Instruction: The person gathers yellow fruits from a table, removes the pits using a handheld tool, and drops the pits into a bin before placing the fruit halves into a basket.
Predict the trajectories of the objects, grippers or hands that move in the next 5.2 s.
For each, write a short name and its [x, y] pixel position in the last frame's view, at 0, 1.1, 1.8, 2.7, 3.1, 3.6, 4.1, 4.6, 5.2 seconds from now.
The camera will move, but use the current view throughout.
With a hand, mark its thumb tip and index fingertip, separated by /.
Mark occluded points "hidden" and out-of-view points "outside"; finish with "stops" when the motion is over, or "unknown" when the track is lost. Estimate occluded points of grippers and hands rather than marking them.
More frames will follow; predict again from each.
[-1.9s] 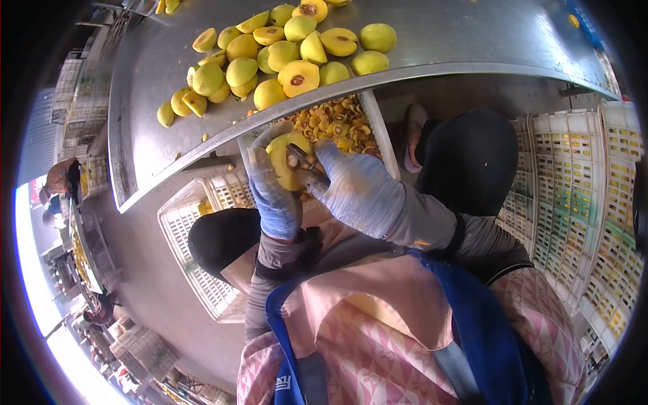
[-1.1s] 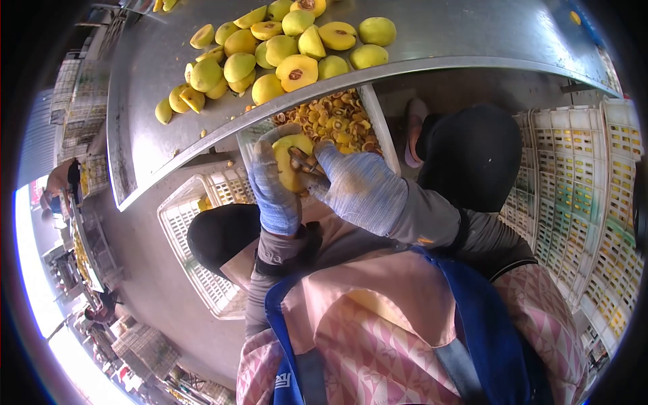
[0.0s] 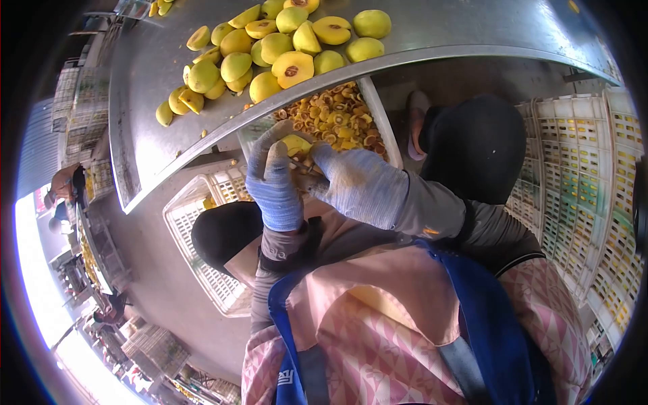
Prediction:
metal pitting tool: [306, 168] [301, 166] [302, 169] [316, 158] [309, 147] [308, 120] [302, 137] [301, 146] [301, 165]
yellow peach half: [191, 100] [191, 100] [191, 100] [191, 100] [196, 106] [280, 144] [278, 140] [287, 141] [289, 154]
left hand: [276, 142]/[285, 127] [275, 143]/[276, 126] [259, 144]/[276, 130] [161, 187]/[151, 171] [198, 109]/[186, 95] [246, 126]/[287, 120] [239, 129]/[265, 106] [249, 131]/[272, 110] [251, 133]/[285, 123]
right hand: [303, 186]/[312, 157] [305, 174]/[311, 157] [300, 178]/[308, 159] [324, 171]/[322, 150] [315, 164]/[330, 149] [293, 149]/[300, 125] [301, 162]/[318, 140] [307, 168]/[316, 144] [306, 181]/[311, 154]

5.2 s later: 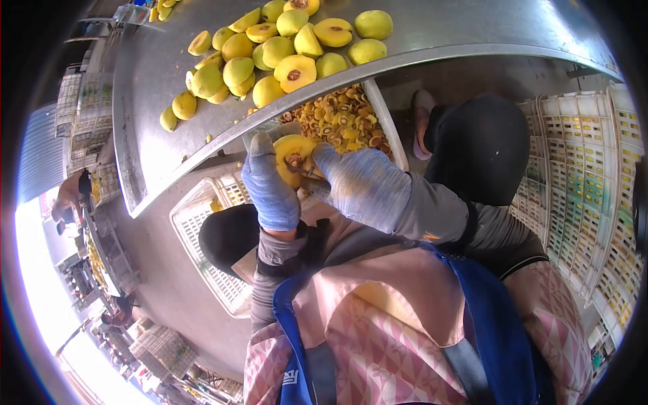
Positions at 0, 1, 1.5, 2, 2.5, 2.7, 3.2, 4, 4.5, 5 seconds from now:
metal pitting tool: [306, 170] [307, 172] [308, 171] [311, 174] [306, 169] [306, 158] [302, 162] [304, 157] [305, 154] [312, 153]
yellow peach half: [294, 160] [298, 156] [299, 155] [303, 154] [296, 153] [292, 143] [290, 150] [283, 164] [180, 254] hidden
left hand: [254, 139]/[289, 128] [263, 133]/[288, 126] [263, 134]/[286, 127] [273, 131]/[296, 125] [259, 134]/[286, 125] [275, 139]/[283, 121] [275, 144]/[275, 128] [247, 164]/[264, 139] [159, 250]/[170, 234] [245, 129]/[235, 114]
right hand: [311, 186]/[315, 159] [306, 188]/[316, 163] [308, 187]/[319, 166] [313, 190]/[324, 168] [300, 187]/[303, 178] [297, 176]/[307, 194] [301, 176]/[309, 166] [287, 183]/[293, 195] [304, 171]/[310, 149] [313, 165]/[329, 150]

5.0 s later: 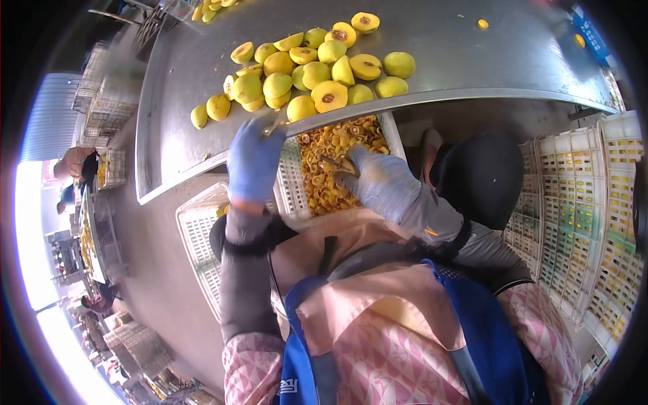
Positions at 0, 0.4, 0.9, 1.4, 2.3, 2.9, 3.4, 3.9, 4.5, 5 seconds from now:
metal pitting tool: [338, 166] [342, 159] [337, 160] [334, 156] [335, 166] [335, 166] [338, 165] [341, 166] [352, 151] [341, 150]
yellow peach half: [301, 108] [301, 103] [298, 146] [321, 152] [327, 156] [328, 153] [273, 179] hidden hidden hidden
yellow-green peach half: [316, 75] [316, 75] [316, 75] [316, 75] [316, 75] [316, 75] [316, 75] [316, 75] [294, 79] [314, 143]
left hand: [282, 135]/[274, 121] [306, 110]/[297, 94] [261, 131]/[308, 117] [289, 138]/[316, 125] [306, 122]/[337, 130] [318, 142]/[314, 128] [244, 173]/[252, 155] [221, 170]/[215, 154] [294, 93]/[297, 70] [297, 134]/[318, 122]
right hand: [338, 176]/[352, 166] [344, 170]/[358, 159] [338, 176]/[350, 164] [336, 175]/[346, 162] [334, 185]/[346, 169] [333, 182]/[332, 195] [344, 174]/[345, 178] [345, 180]/[356, 167] [356, 168]/[367, 156] [342, 170]/[352, 160]

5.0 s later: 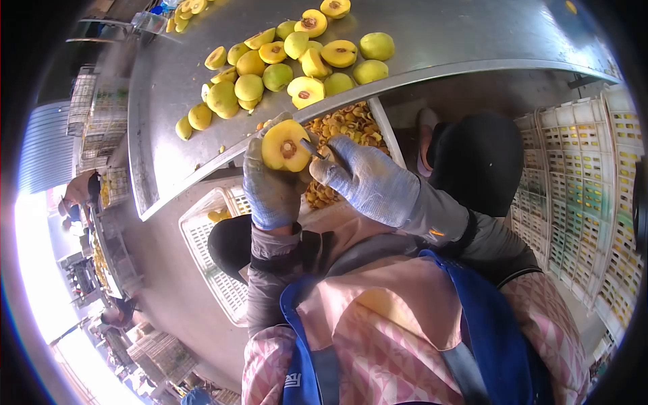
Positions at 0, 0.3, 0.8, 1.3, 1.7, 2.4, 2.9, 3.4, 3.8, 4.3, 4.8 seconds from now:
metal pitting tool: [314, 151] [313, 150] [318, 147] [329, 146] [308, 162] [314, 169] [315, 164] [317, 169] [317, 175] stops
yellow-green peach half: [287, 147] [291, 147] [295, 148] [314, 150] [288, 162] [301, 164] [303, 160] [306, 163] [308, 161] [305, 167] [309, 162]
left hand: [267, 141]/[289, 123] [256, 144]/[282, 122] [254, 144]/[292, 129] [270, 145]/[305, 128] [244, 151]/[282, 130] [262, 150]/[298, 138] [265, 149]/[301, 134] [269, 153]/[300, 138] [272, 160]/[299, 140] [274, 143]/[312, 139] [293, 160]/[303, 142]
right hand: [316, 174]/[329, 159] [315, 173]/[327, 154] [315, 169]/[327, 155] [308, 186]/[324, 139] [309, 184]/[324, 163] [313, 190]/[329, 172] [310, 183]/[322, 170] [313, 190]/[326, 175] [315, 189]/[325, 175] [312, 192]/[322, 181] [313, 190]/[321, 194]

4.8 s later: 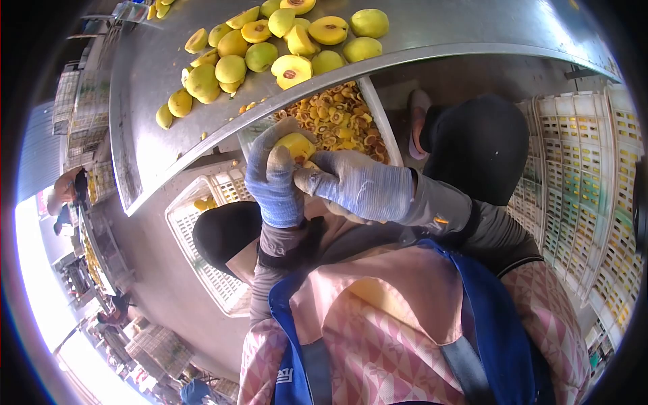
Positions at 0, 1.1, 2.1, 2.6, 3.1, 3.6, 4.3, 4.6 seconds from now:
metal pitting tool: [307, 165] [304, 163] [304, 133] [303, 131] [313, 118] [297, 147] [300, 165] [301, 167]
yellow-green peach half: [295, 149] [221, 197] hidden hidden hidden hidden hidden hidden
yellow-green peach half: [230, 69] [230, 69] [224, 90] [275, 136] [292, 141] [279, 149] [286, 152] [288, 149]
left hand: [277, 146]/[288, 125] [179, 195]/[212, 169] [199, 85]/[222, 69] [232, 129]/[266, 99] [265, 139]/[284, 112] [228, 143]/[270, 116] [238, 124]/[297, 122] [245, 143]/[283, 122]
right hand: [300, 179]/[308, 182] [307, 176]/[318, 169] [306, 154]/[326, 142] [302, 155]/[318, 138] [300, 148]/[320, 122] [296, 172]/[313, 155] [299, 186]/[313, 171] [296, 186]/[308, 177]

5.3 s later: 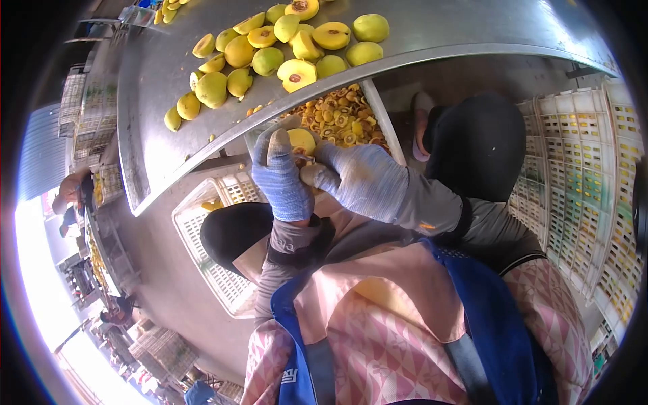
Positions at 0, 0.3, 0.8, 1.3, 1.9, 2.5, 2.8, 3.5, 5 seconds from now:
metal pitting tool: [307, 160] [308, 159] [324, 161] [309, 154] [308, 137] [310, 145] [311, 148] [311, 147] [311, 167]
yellow-green peach half: [298, 144] [268, 165] hidden hidden hidden hidden hidden hidden hidden
yellow-green peach half: [212, 89] [212, 89] [212, 89] [214, 100] [286, 146] [292, 148] [293, 152] [291, 148] [301, 146]
left hand: [278, 133]/[287, 121] [219, 161]/[255, 138] [175, 191]/[162, 177] [201, 96]/[215, 83] [239, 136]/[271, 108] [261, 131]/[290, 115] [255, 131]/[294, 118] [255, 143]/[280, 118] [270, 134]/[297, 122]
right hand: [307, 173]/[316, 164] [314, 169]/[324, 173] [340, 166]/[332, 151] [316, 163]/[328, 149] [303, 159]/[319, 140] [316, 164]/[326, 144] [314, 167]/[325, 146] [309, 169]/[322, 149] [310, 181]/[322, 159]

